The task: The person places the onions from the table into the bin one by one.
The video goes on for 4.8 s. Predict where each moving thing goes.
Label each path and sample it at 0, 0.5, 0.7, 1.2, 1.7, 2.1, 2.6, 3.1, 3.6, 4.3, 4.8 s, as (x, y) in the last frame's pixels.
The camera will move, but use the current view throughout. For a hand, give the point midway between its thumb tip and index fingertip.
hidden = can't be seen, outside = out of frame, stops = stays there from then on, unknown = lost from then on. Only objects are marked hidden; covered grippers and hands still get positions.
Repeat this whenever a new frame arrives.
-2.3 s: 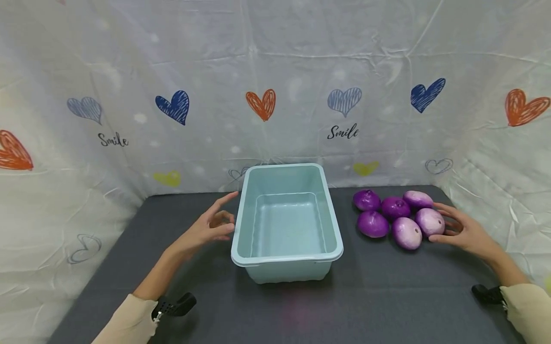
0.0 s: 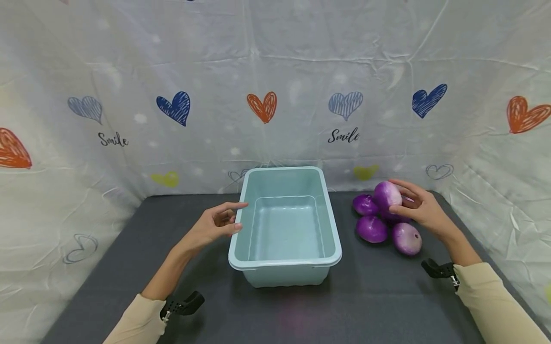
purple and white onion: (387, 198) (369, 185) (360, 182) (340, 180) (313, 185) (282, 247) stops
right hand: (370, 194) (352, 182) (345, 179) (325, 177) (303, 182) (311, 179) (343, 183) (369, 188) (388, 194) (403, 201) (393, 204)

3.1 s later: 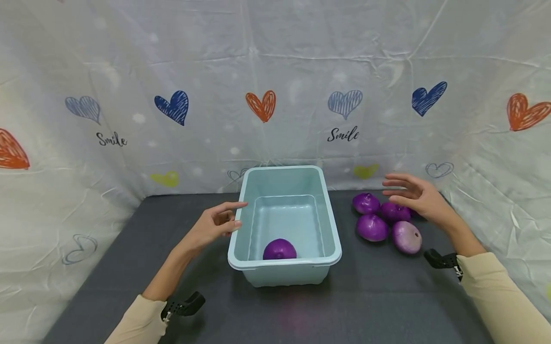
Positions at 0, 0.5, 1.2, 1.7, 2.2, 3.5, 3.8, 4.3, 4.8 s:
purple and white onion: (419, 205) (419, 205) (419, 205) (416, 204) (419, 205) (412, 201) (404, 197) (389, 193) (369, 186)
right hand: (369, 186) (388, 193) (403, 199) (393, 203) (395, 204) (395, 198) (388, 195) (373, 191) (355, 184)

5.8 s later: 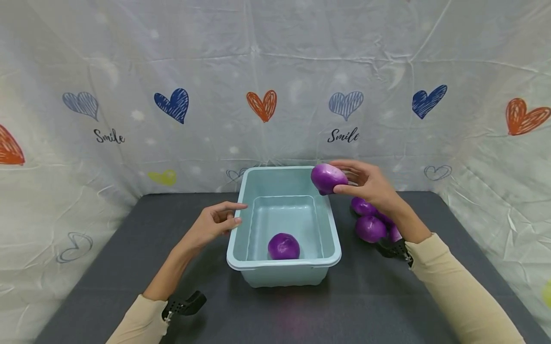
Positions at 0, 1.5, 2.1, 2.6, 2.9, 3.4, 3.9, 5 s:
purple and white onion: (329, 179) (266, 236) stops
purple and white onion: (395, 233) (395, 233) (395, 233) (395, 233) (395, 233) (406, 239) (404, 240) (401, 221)
right hand: (315, 176) (341, 182) (372, 198) (386, 216) (387, 227) (383, 234) (383, 234) (382, 215)

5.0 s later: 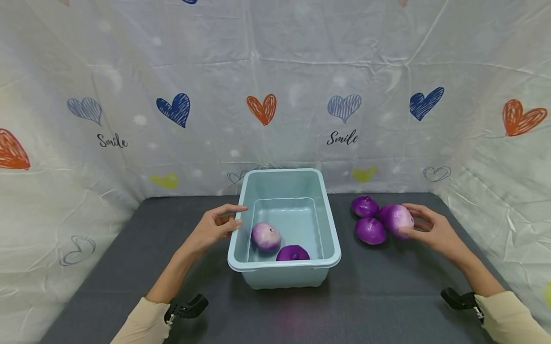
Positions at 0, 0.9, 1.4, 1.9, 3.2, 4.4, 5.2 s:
purple and white onion: (399, 221) (377, 202) (358, 193) (346, 186) (306, 217) (266, 241) (266, 241)
right hand: (381, 216) (361, 197) (343, 189) (331, 183) (304, 185) (354, 196) (382, 203)

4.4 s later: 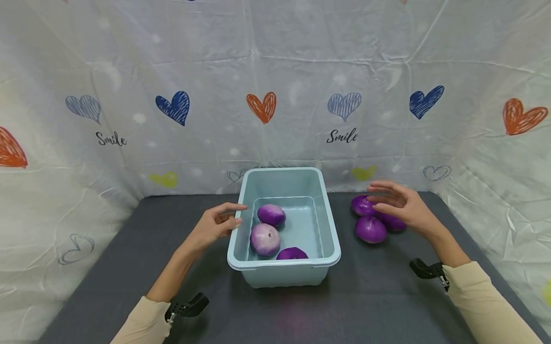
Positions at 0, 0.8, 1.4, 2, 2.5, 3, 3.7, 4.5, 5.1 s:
purple onion: (393, 220) (393, 220) (393, 220) (395, 217) (400, 216) (406, 211) (401, 206) (379, 203) (360, 196)
right hand: (354, 195) (382, 202) (378, 209) (374, 210) (378, 208) (386, 205) (383, 200) (364, 197) (343, 190)

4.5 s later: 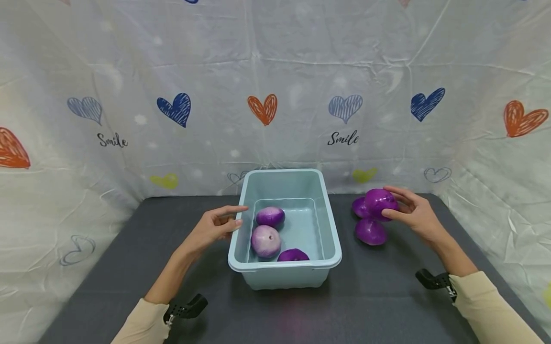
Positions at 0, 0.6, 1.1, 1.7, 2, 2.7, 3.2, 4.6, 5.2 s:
purple onion: (381, 204) (361, 198) (343, 195) (323, 192) (314, 192) (296, 229) stops
right hand: (365, 198) (344, 191) (326, 189) (307, 187) (298, 187) (317, 187) (334, 192) (354, 226) (354, 228)

